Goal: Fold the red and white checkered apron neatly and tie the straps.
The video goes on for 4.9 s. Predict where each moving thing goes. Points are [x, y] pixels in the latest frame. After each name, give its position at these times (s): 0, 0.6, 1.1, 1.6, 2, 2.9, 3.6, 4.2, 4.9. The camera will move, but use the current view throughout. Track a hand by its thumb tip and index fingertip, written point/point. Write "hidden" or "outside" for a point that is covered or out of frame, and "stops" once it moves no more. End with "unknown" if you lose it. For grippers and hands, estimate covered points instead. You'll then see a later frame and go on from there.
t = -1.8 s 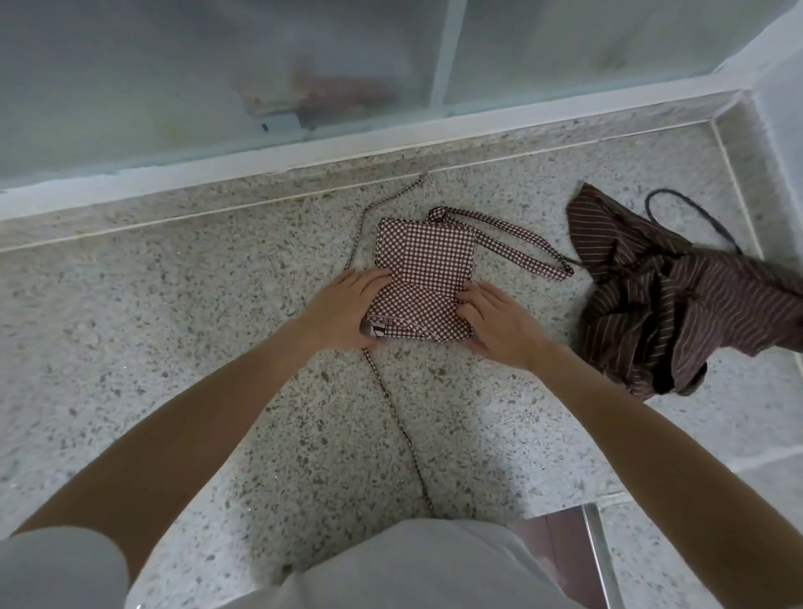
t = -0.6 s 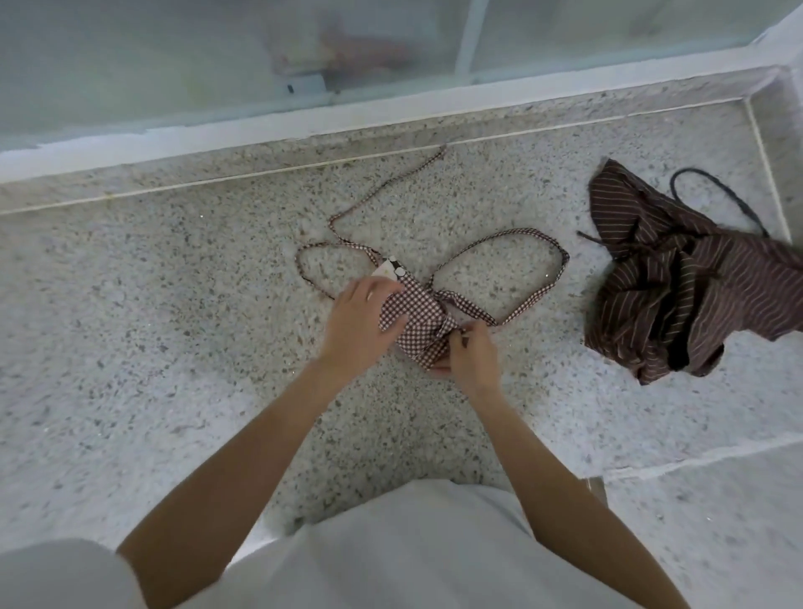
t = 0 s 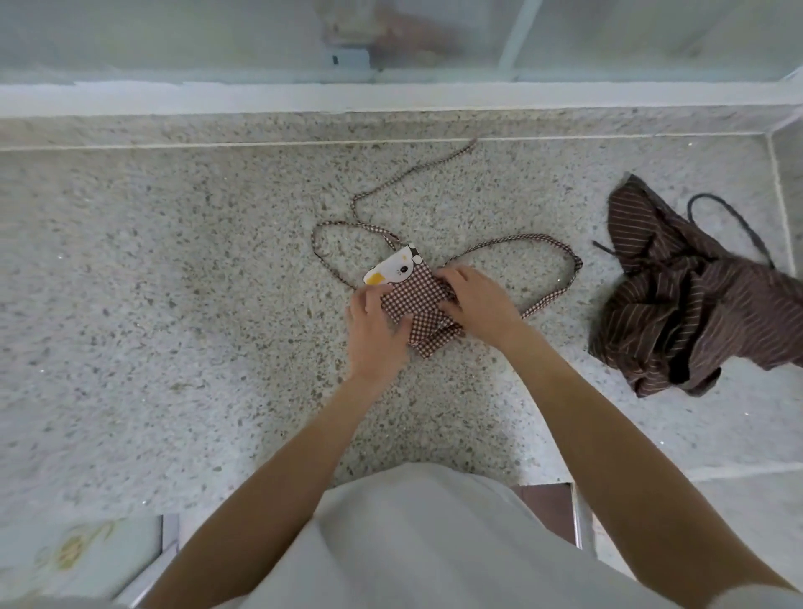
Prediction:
red and white checkered apron: [418, 303] [406, 332] [395, 311] [418, 325] [425, 282] [456, 337] [398, 392] [393, 283] [421, 277]
left hand: [408, 317]/[389, 289] [391, 342]/[387, 314] [378, 336]/[372, 297] [387, 341]/[399, 315] [374, 292]/[385, 275] [435, 396]/[436, 390] [336, 329]/[343, 320] [347, 320]/[360, 313] [357, 346]/[358, 372]
right hand: [441, 300]/[436, 271] [416, 341]/[433, 308] [410, 326]/[405, 283] [435, 336]/[438, 315] [444, 289]/[454, 287] [484, 351]/[474, 352] [425, 371]/[419, 352] [423, 292]/[414, 290] [453, 289]/[453, 300]

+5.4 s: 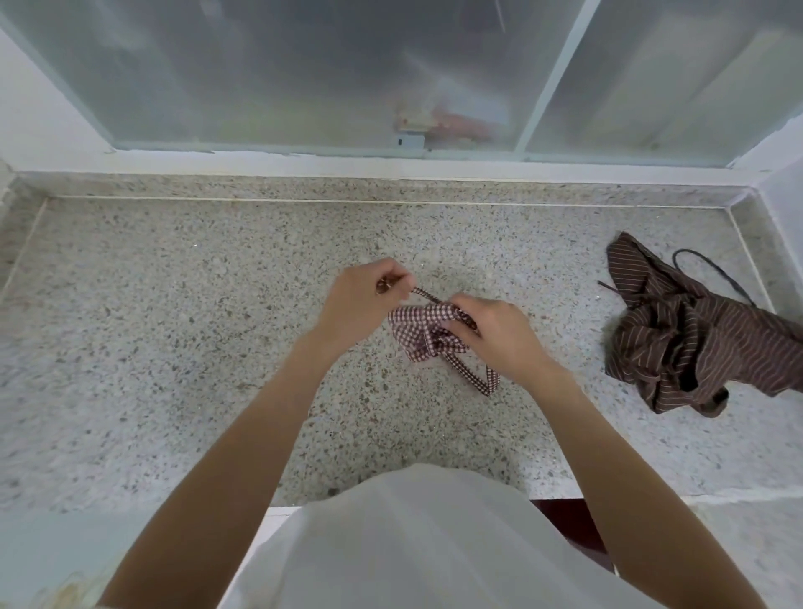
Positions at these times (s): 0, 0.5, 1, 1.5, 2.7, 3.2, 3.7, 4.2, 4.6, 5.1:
red and white checkered apron: [429, 330] [401, 257] [433, 252] [427, 272] stops
left hand: [412, 280]/[412, 285] [378, 257]/[379, 255] [426, 258]/[426, 252] [434, 281]/[414, 287] [407, 229]/[406, 228] [404, 262]/[406, 258] [408, 263]/[410, 255] [387, 259]/[393, 251] [399, 254]/[403, 264] [362, 257]/[361, 277]
right hand: [442, 316]/[444, 303] [415, 257]/[413, 262] [442, 243]/[438, 237] [412, 255]/[414, 259] [403, 251]/[407, 264] [406, 260]/[405, 256] [413, 258]/[406, 253] [412, 269]/[413, 264] [411, 270]/[412, 265] [432, 268]/[432, 261]

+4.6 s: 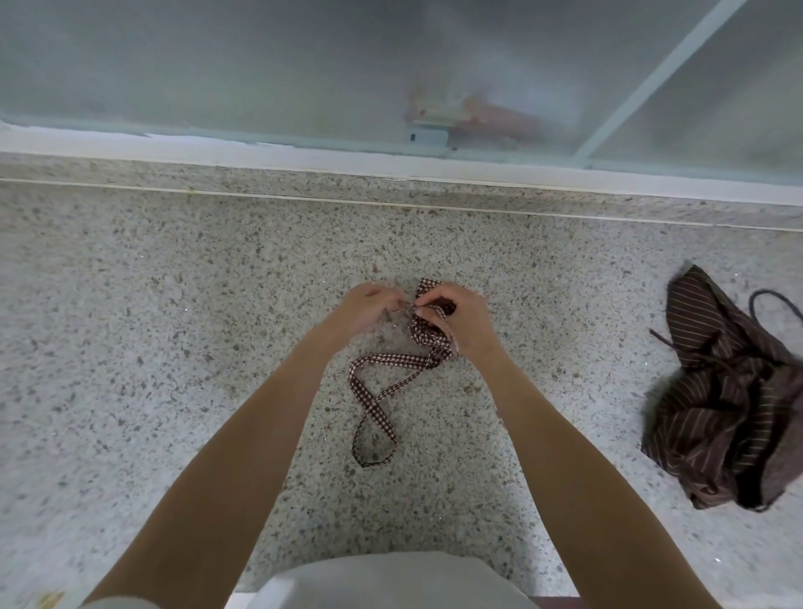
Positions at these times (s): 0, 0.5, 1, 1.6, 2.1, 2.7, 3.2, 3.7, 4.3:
red and white checkered apron: [430, 325] [431, 315] [421, 300] [414, 314] [420, 323] [410, 313] [411, 305] [419, 321] [422, 329]
left hand: [403, 290]/[407, 305] [355, 286]/[352, 312] [340, 282]/[349, 298] [405, 250]/[404, 237] [407, 303]/[408, 296] [402, 297]/[406, 304] [361, 299]/[365, 302] [385, 365]/[384, 347] [342, 421]/[334, 393]
right hand: [417, 312]/[419, 305] [444, 309]/[445, 299] [450, 286]/[436, 279] [399, 288]/[410, 308] [402, 301]/[417, 282] [404, 310]/[410, 306] [434, 317]/[441, 317] [455, 354]/[447, 342] [417, 446]/[412, 406]

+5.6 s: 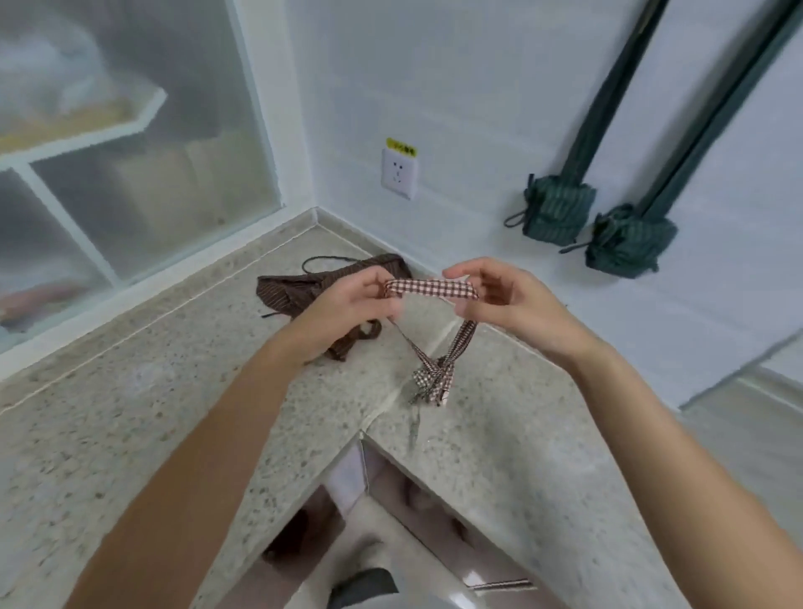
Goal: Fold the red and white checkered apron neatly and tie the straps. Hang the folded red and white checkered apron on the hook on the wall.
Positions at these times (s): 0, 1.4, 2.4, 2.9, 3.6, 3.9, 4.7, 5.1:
red and white checkered apron: [434, 377] [768, 210] [711, 280] [723, 283] [743, 276] hidden hidden hidden
brown striped apron: [314, 295] [314, 295] [314, 295] [314, 295] [314, 295] [314, 295] [359, 316] [363, 307]
left hand: [405, 309]/[399, 302] outside [736, 267]/[740, 242] [729, 266]/[754, 237] [442, 300]/[446, 292] [323, 303]/[312, 287] [343, 298]/[368, 277] [341, 277]/[345, 271]
right hand: [451, 312]/[444, 279] outside [736, 268]/[762, 255] [743, 273]/[767, 264] [496, 314]/[489, 299] [369, 311]/[376, 290] [364, 314]/[368, 285] [377, 294]/[370, 269]

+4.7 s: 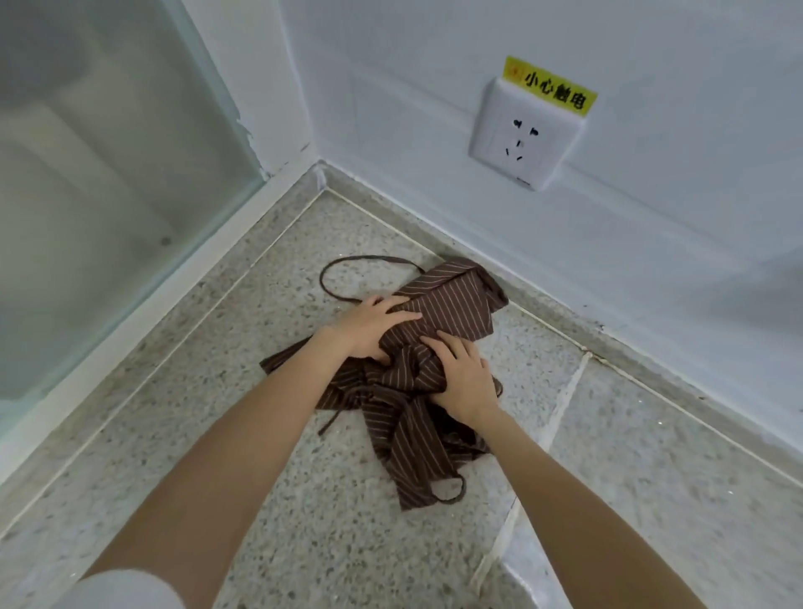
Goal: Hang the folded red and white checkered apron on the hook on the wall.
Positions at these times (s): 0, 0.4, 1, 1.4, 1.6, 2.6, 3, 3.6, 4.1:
brown striped apron: [412, 370] [443, 418] outside outside hidden hidden outside outside outside
left hand: [388, 357]/[419, 312] [400, 379]/[402, 357] outside outside unknown
right hand: [427, 387]/[426, 333] [466, 401]/[450, 357] outside outside unknown

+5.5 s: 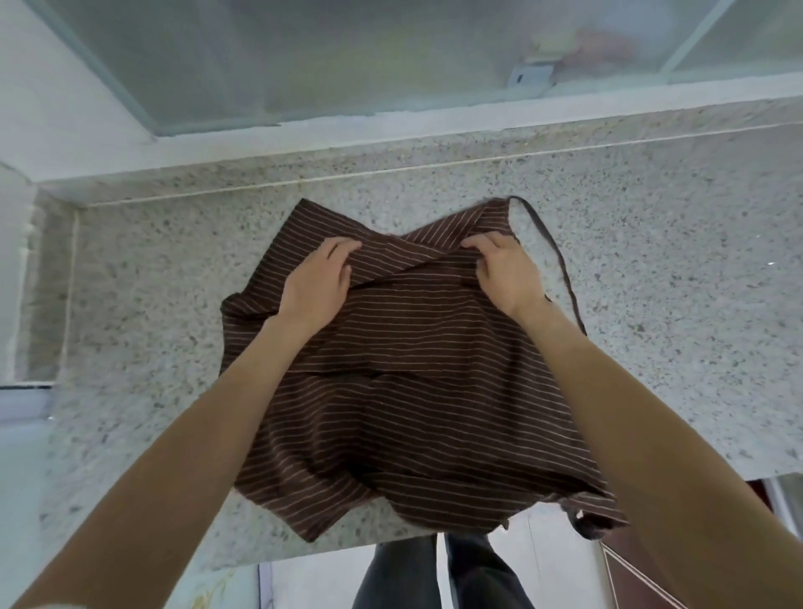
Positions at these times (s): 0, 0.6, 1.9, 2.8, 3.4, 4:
brown striped apron: [408, 370] [403, 338] [392, 328] [382, 316] [376, 322] [542, 353]
left hand: [347, 263]/[356, 240] [324, 180]/[323, 167] [520, 352]/[517, 346] [561, 368]/[557, 360] [580, 372]/[568, 365] [782, 233]/[769, 229]
right hand: [485, 261]/[465, 242] [448, 164]/[451, 159] [561, 400]/[556, 390] [616, 454]/[626, 433] [643, 432]/[633, 427] outside

